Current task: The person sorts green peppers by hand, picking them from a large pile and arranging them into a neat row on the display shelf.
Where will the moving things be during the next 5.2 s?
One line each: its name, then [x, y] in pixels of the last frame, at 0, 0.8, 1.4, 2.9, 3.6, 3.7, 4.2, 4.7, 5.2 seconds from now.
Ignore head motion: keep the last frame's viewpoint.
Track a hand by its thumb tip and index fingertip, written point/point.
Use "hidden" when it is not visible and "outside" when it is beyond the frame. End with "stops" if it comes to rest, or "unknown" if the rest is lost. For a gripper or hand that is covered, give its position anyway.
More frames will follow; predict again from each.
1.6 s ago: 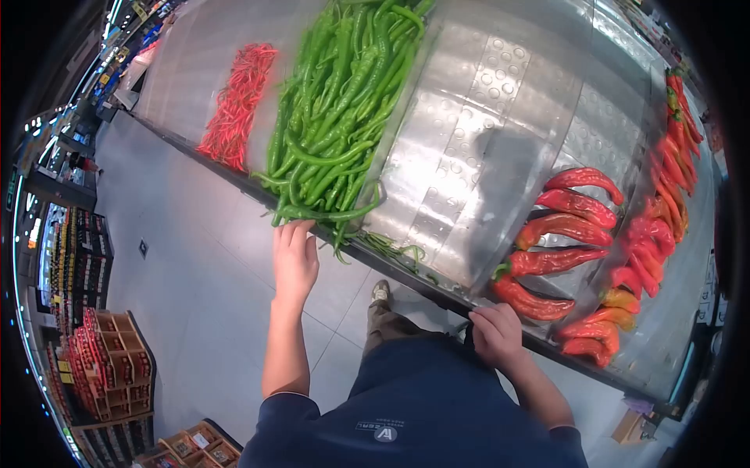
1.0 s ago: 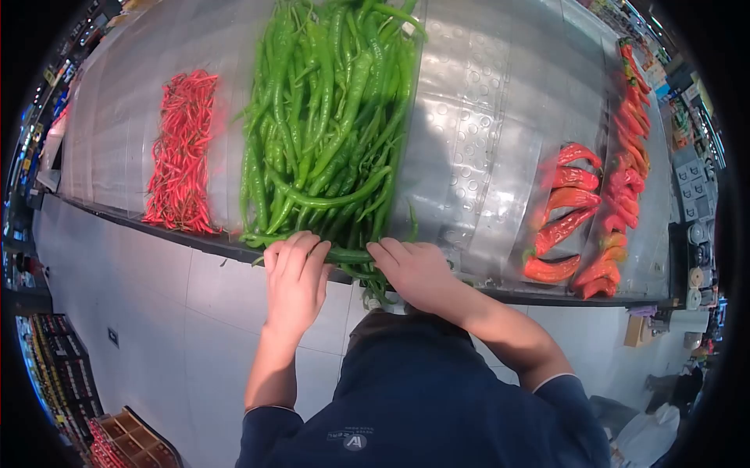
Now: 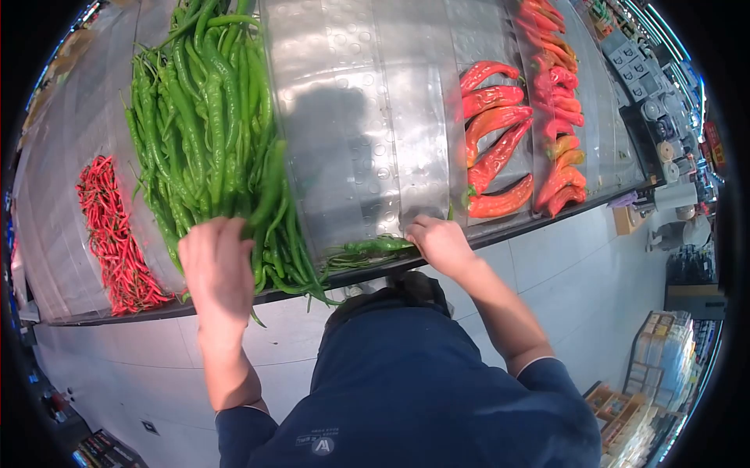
dark green pepper: [393, 245] [386, 249] [380, 253] stops
curved green pepper: [268, 197] [402, 237] [382, 235] [381, 241] stops
long slender green pepper: hidden hidden [263, 193] [359, 172] [368, 201] [369, 209] [381, 230] stops
long green pepper: hidden hidden hidden [273, 234] [273, 234] [273, 234] [273, 234] [273, 234] [261, 213]
left hand: [246, 242]/[240, 223] [387, 250]/[394, 241] [243, 231]/[241, 225] [339, 268]/[337, 248] [348, 248]/[346, 239] [347, 250]/[346, 241] [343, 242]/[349, 237] [359, 251]/[357, 238] [261, 244]/[255, 225]
right hand: [415, 242]/[416, 238] [437, 239]/[431, 231] [418, 248]/[411, 242] [370, 181]/[374, 160] [380, 208]/[388, 205] [375, 216]/[387, 212] [400, 246]/[402, 229] [416, 232]/[409, 217] [401, 245]/[400, 236]

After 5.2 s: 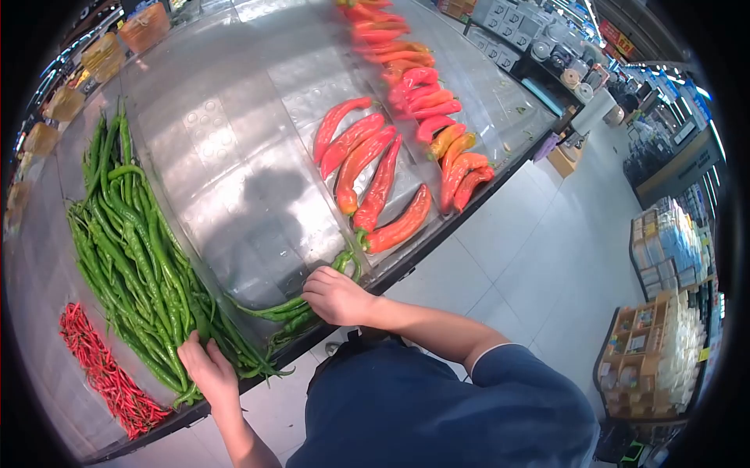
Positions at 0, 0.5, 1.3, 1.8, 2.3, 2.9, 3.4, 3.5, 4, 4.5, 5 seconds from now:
long green pepper: [200, 321] [271, 251] [293, 283] [261, 301] stops
long bright green pepper: hidden hidden hidden [166, 265] [252, 285] [283, 266] [271, 282] [272, 281] [279, 281] stops
straight green pepper: hidden hidden hidden hidden hidden hidden [193, 280] [193, 280] [194, 281] [187, 305] [263, 270]
left hand: [208, 345]/[198, 332] [268, 265]/[271, 254] [291, 299]/[285, 278] [195, 308]/[183, 303] [241, 378]/[234, 364] [247, 298]/[247, 294] [249, 320]/[249, 302] [240, 338]/[237, 323] [235, 326]/[217, 318] [220, 366]/[212, 351] [226, 331]/[229, 313]
right hand: [318, 306]/[312, 299] [332, 306]/[324, 298] [326, 295]/[317, 291] [308, 306]/[299, 304] [284, 307]/[272, 270] [307, 252]/[322, 232] [314, 266]/[309, 260] [314, 267]/[306, 262] [270, 368]/[266, 364] [264, 339]/[246, 325] [292, 255]/[270, 243]

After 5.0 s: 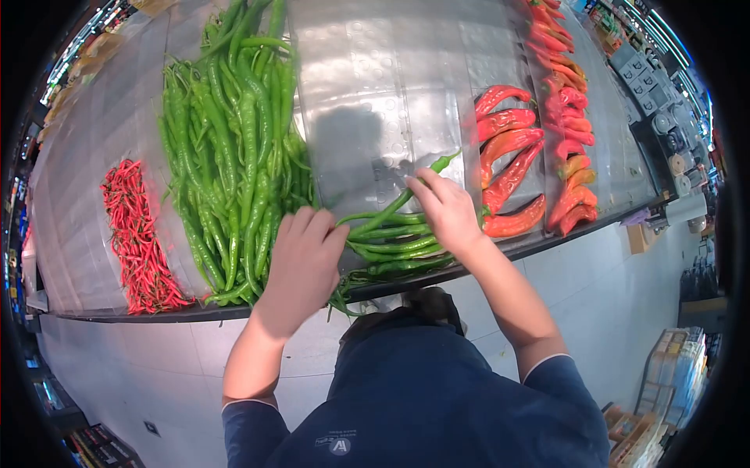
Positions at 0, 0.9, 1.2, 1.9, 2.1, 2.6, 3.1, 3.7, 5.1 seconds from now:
straight green pepper: [398, 202] [386, 211] stops
thick wrinkled green pepper: hidden [259, 206] [261, 216] [283, 279] [329, 296] [400, 166] [379, 160] [387, 179] [390, 193]
left hand: [330, 248]/[345, 231] [281, 253]/[275, 240] [254, 253]/[237, 240] [248, 348]/[245, 332] [260, 345]/[257, 330] [388, 171]/[391, 160] [351, 191]/[360, 163] [346, 187]/[351, 182] [297, 197]/[290, 177]
right hand: [426, 202]/[412, 180] [404, 214]/[407, 200] [384, 229]/[384, 219] [373, 251]/[358, 226] [376, 258]/[380, 231] [434, 207]/[446, 178] [441, 160]/[438, 136] [439, 174]/[437, 166] [443, 263]/[440, 251]

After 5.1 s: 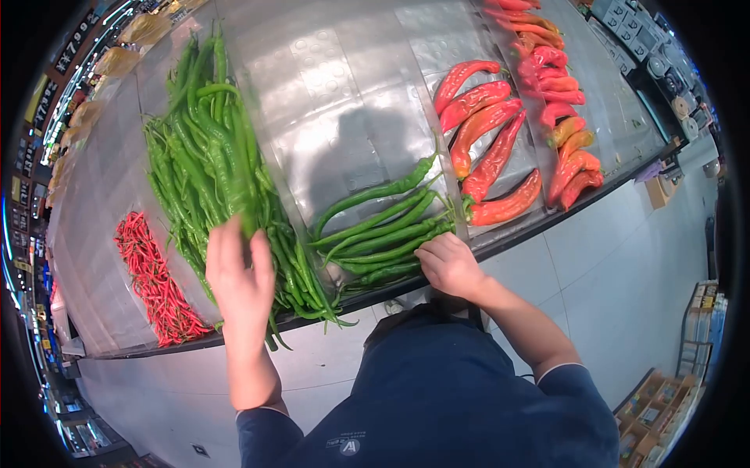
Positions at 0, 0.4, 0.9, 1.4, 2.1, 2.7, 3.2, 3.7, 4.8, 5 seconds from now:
tapered wrinkled green pepper: [243, 181] [370, 147] [361, 171] [348, 125] [363, 173] [366, 191] stops
long curved green pepper: hidden hidden hidden hidden hidden [197, 189] [184, 190] [207, 104] [361, 171] [364, 175]
left hand: [254, 234]/[244, 218] [365, 157]/[369, 145] [372, 173]/[366, 167] [343, 131]/[341, 120] [366, 179]/[371, 170] [238, 237]/[225, 232] [184, 241]/[178, 233] [222, 184]/[211, 176] [339, 190]/[357, 165] [336, 199]/[356, 170]

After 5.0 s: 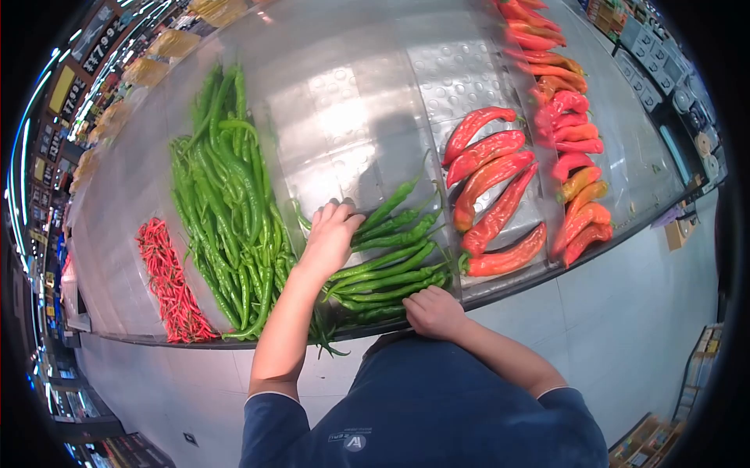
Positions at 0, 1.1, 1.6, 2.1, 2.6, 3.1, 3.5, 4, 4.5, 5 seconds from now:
long arched green pepper: [247, 181] [190, 180] [135, 230] [314, 133] [360, 157] [377, 194] [370, 200] [377, 185] [368, 200] [371, 207]
left hand: [341, 242]/[361, 217] [193, 207]/[196, 196] [142, 264]/[133, 248] [305, 181]/[301, 166] [327, 158]/[338, 152] [368, 200]/[380, 186] [352, 214]/[365, 194] [353, 194]/[366, 176] [327, 241]/[328, 226] [255, 170]/[240, 170]

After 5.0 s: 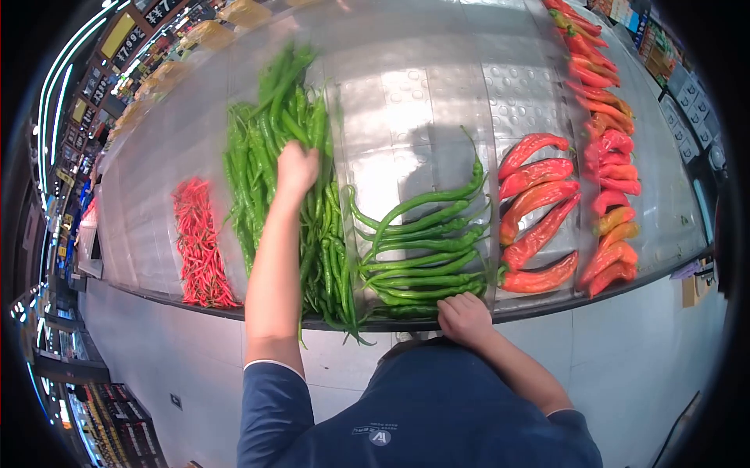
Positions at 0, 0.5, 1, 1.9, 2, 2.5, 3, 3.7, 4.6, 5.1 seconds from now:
smooth light green pepper: [295, 131] [309, 90] [414, 167] [416, 199] stops
thin green pepper: hidden hidden hidden hidden [296, 146] [299, 101] [437, 125] [409, 108] [435, 185] [422, 182]
left hand: [317, 148]/[300, 146] [226, 142]/[250, 159] [381, 193]/[383, 185] [361, 198]/[371, 177] [315, 179]/[312, 165] [301, 138]/[293, 129] [405, 146]/[404, 138] [377, 131]/[380, 120] [411, 191]/[420, 175] [389, 252]/[421, 209]

